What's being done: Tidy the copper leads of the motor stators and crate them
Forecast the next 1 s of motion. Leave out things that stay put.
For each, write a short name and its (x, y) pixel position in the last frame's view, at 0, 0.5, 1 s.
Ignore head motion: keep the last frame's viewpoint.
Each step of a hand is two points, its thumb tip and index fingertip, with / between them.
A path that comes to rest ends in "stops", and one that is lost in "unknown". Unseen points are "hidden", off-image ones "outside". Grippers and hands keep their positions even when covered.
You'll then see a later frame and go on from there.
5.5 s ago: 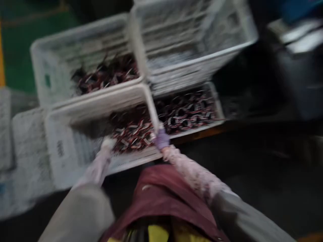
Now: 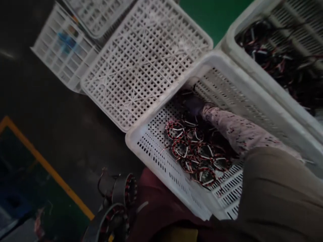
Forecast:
right hand: (187, 110)/(184, 106) (196, 123)/(195, 114) (176, 146)/(171, 137)

